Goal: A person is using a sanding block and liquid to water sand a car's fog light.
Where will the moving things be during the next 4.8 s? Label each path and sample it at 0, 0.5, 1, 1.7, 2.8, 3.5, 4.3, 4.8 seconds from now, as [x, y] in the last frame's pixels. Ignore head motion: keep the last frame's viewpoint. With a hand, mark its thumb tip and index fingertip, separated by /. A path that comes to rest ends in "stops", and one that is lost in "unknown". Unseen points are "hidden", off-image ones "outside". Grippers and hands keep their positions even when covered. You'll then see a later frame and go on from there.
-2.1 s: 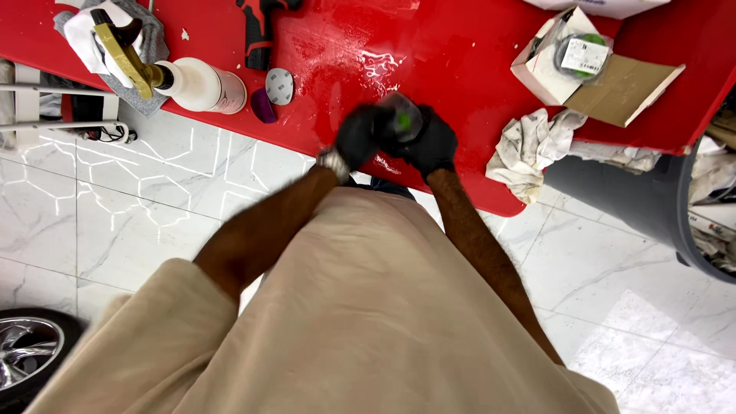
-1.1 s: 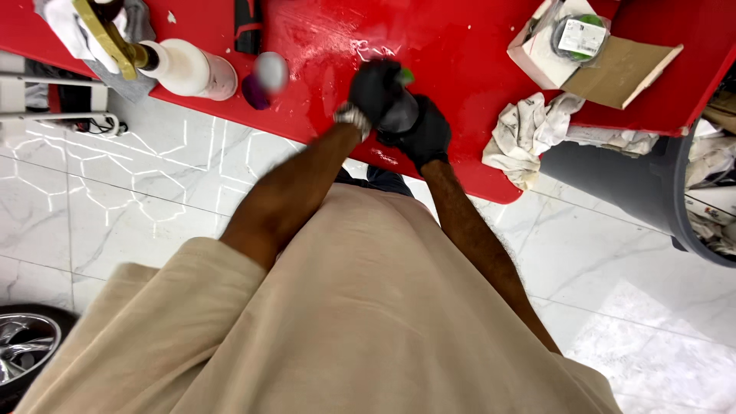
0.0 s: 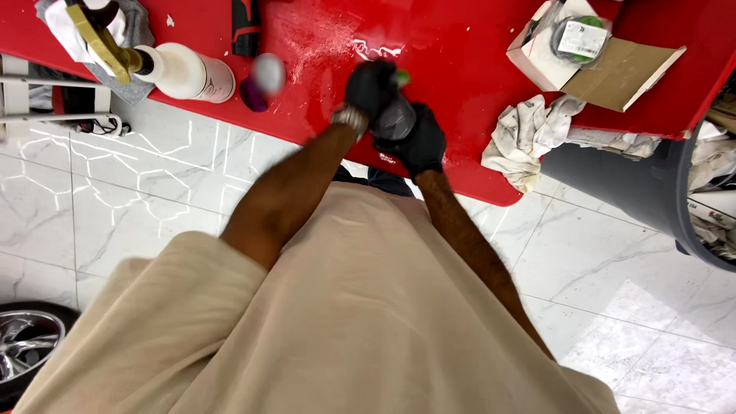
car fog light: [393, 120] [391, 112] [393, 101] [390, 101] [389, 100] [397, 107] [396, 103] [390, 98]
green and black sanding block: [399, 78] [382, 94] [379, 101] [377, 111] [392, 115] [397, 80] [389, 93] [391, 113]
left hand: [398, 87]/[397, 69] [377, 95]/[375, 78] [372, 107]/[370, 88] [371, 116]/[368, 97] [382, 110]/[383, 98] [392, 79]/[396, 77] [386, 98]/[384, 80] [385, 112]/[383, 97]
right hand: [374, 144]/[407, 113] [374, 134]/[405, 107] [378, 127]/[407, 102] stops

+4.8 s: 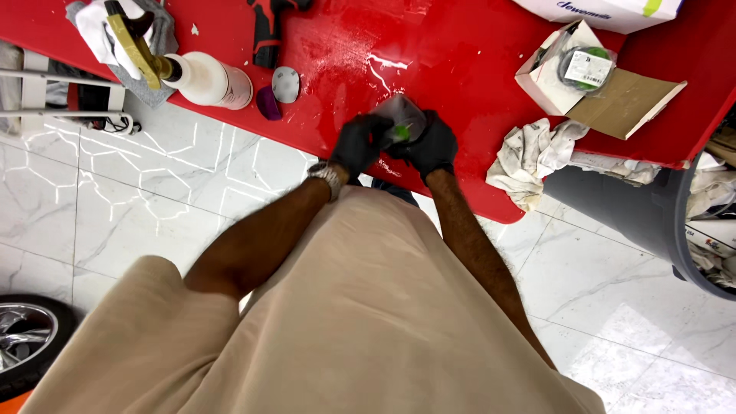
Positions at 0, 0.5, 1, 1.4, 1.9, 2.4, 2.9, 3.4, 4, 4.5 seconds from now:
car fog light: [400, 118] [402, 127] [399, 127] [403, 126] [401, 124] [411, 120] [398, 97] [404, 110] [412, 122] [414, 120]
green and black sanding block: [399, 132] [409, 95] [403, 95] [407, 104] [406, 121] [410, 88] [393, 57] [403, 75] [415, 93] [414, 92]
left hand: [393, 131]/[392, 117] [405, 98]/[403, 85] [403, 98]/[400, 87] [402, 104]/[402, 93] [395, 125]/[399, 108] [416, 90]/[410, 76] [399, 58]/[391, 49] [403, 77]/[398, 63] [412, 101]/[410, 84] [411, 96]/[411, 80]
right hand: [389, 147]/[416, 121] [387, 141]/[413, 117] [386, 145]/[415, 118] [392, 137]/[414, 119] [386, 146]/[416, 122] [405, 114]/[416, 110] [388, 67]/[420, 74] [397, 98]/[418, 92] [389, 138]/[429, 112] [388, 133]/[427, 111]

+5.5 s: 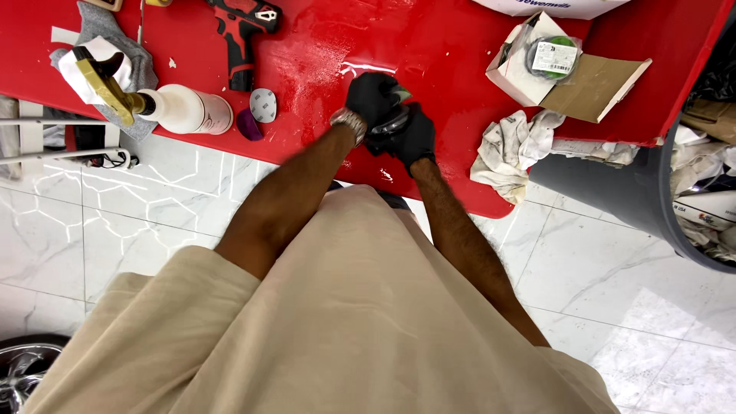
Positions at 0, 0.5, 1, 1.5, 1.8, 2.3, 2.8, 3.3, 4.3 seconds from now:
car fog light: [389, 124] [391, 124] [388, 114] [387, 124] [386, 133] [384, 153] [389, 141] [394, 132] [378, 130]
green and black sanding block: [399, 93] [392, 108] [376, 128] [359, 119] [376, 159] [346, 144] [376, 118] [391, 106] [344, 101]
left hand: [402, 96]/[400, 81] [391, 104]/[389, 89] [375, 128]/[374, 113] [361, 126]/[357, 102] [369, 164]/[380, 118] [346, 148]/[341, 130] [374, 125]/[370, 105] [386, 111]/[390, 93] [352, 106]/[345, 90]
right hand: [375, 130]/[403, 113] [372, 130]/[404, 110] [377, 134]/[407, 114] [372, 152]/[406, 122] [375, 165]/[401, 123] [382, 187]/[411, 141] [372, 167]/[410, 125] [370, 154]/[402, 124] [369, 158]/[404, 128]

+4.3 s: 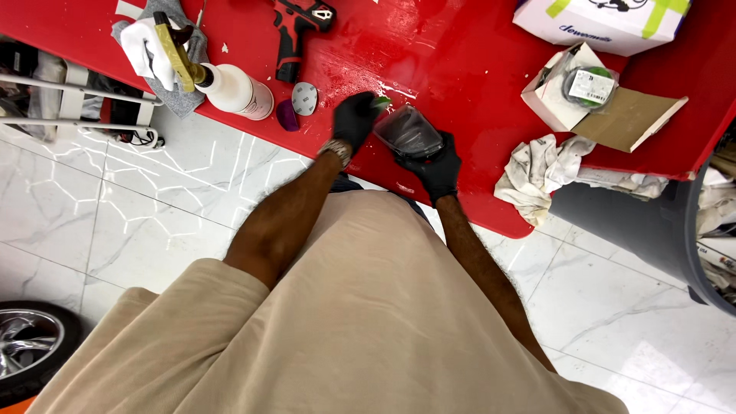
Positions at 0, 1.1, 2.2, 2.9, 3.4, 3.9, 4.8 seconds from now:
car fog light: [408, 133] [402, 133] [409, 143] [416, 143] [417, 148] [413, 135] [413, 139]
green and black sanding block: [379, 102] [315, 126] stops
white spray bottle with gold trigger: [223, 85] [217, 79] [327, 164] [321, 163] [340, 159] [322, 170] [200, 64]
left hand: [384, 111]/[378, 95] [216, 38]/[177, 16] [387, 140]/[370, 150] [378, 138]/[368, 149] [398, 137]/[386, 140] [391, 157]/[382, 161] [173, 25]/[131, 15]
right hand: [396, 159]/[434, 135] [396, 162]/[427, 130] [403, 175]/[430, 138] [414, 177]/[443, 145] [414, 177]/[439, 141] [408, 166]/[438, 138] [408, 173]/[439, 140]

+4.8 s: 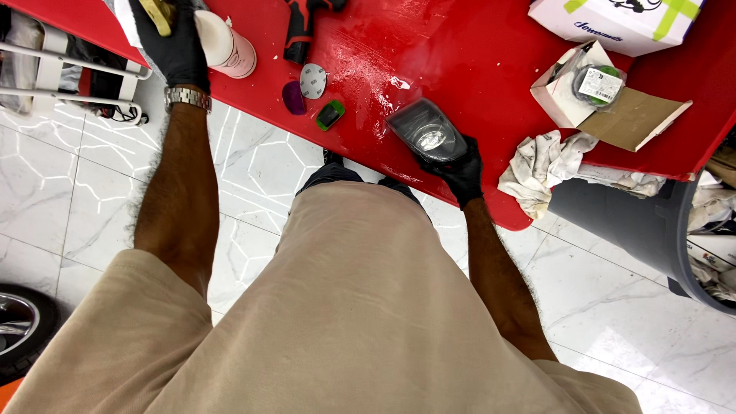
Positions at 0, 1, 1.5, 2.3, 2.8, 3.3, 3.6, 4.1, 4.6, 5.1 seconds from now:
car fog light: [427, 131] [422, 131] [418, 127] [415, 120] [418, 119] stops
green and black sanding block: [330, 114] [352, 103] [407, 100] [389, 102] [405, 100] [406, 99] [407, 98] [416, 115] [405, 99] [407, 105]
left hand: outside [358, 112]/[346, 105] [402, 107]/[402, 81] [385, 103]/[384, 88] [402, 107]/[395, 87] [400, 113]/[396, 90] [406, 104]/[400, 95] [404, 122]/[404, 110] [403, 108]/[401, 97] [403, 114]/[400, 104]
right hand: [421, 166]/[452, 134] [417, 170]/[452, 135] [404, 156]/[446, 115] [400, 144]/[436, 113] [399, 146]/[436, 113] [399, 144]/[435, 113] [400, 142]/[437, 111] [398, 142]/[436, 115] [399, 140]/[435, 115] [401, 135]/[436, 114]

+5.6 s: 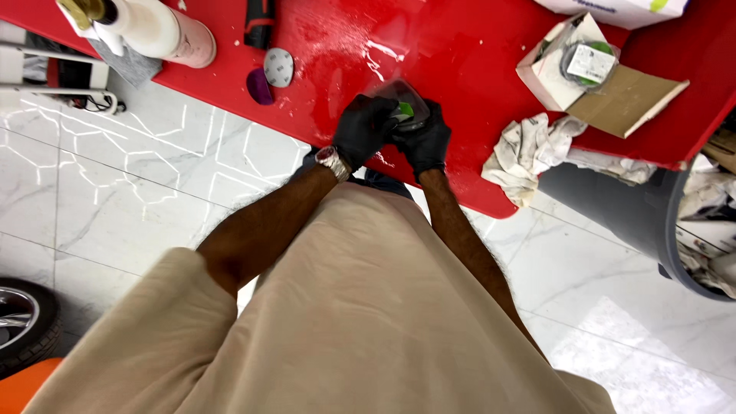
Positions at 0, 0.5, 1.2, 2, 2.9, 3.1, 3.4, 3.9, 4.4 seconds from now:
green and black sanding block: [401, 112] [376, 91] [400, 107] [420, 108] [427, 112] [400, 69] [394, 70] [409, 81] [401, 116]
left hand: [386, 109]/[386, 99] [375, 89]/[370, 78] [393, 109]/[390, 97] [416, 110]/[417, 96] [418, 109]/[428, 106] [408, 72]/[398, 69] [400, 68]/[389, 62] [413, 90]/[410, 75] [397, 118]/[396, 101]
right hand: [378, 131]/[415, 106] [377, 129]/[412, 107] [388, 123]/[416, 107] [398, 123]/[423, 106] [391, 130]/[409, 111] [375, 133]/[413, 105] stops

